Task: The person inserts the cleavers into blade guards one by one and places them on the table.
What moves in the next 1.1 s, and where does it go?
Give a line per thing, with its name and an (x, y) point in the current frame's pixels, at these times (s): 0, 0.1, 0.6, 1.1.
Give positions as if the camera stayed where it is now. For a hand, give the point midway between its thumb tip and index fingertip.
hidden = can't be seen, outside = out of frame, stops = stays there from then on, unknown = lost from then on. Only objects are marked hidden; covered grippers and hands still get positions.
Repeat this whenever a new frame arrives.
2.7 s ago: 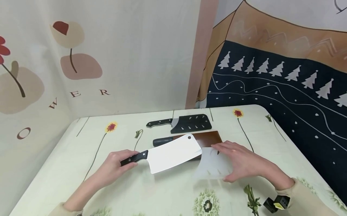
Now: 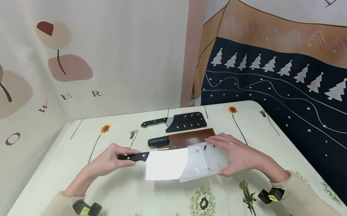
silver cleaver with black handle: (163, 164) (163, 164) (167, 163) (183, 161)
translucent white blade guard: (205, 161) (206, 161) (209, 159) (196, 161)
left hand: (134, 160) (134, 160) (136, 160) (152, 159)
right hand: (208, 157) (209, 157) (210, 156) (200, 157)

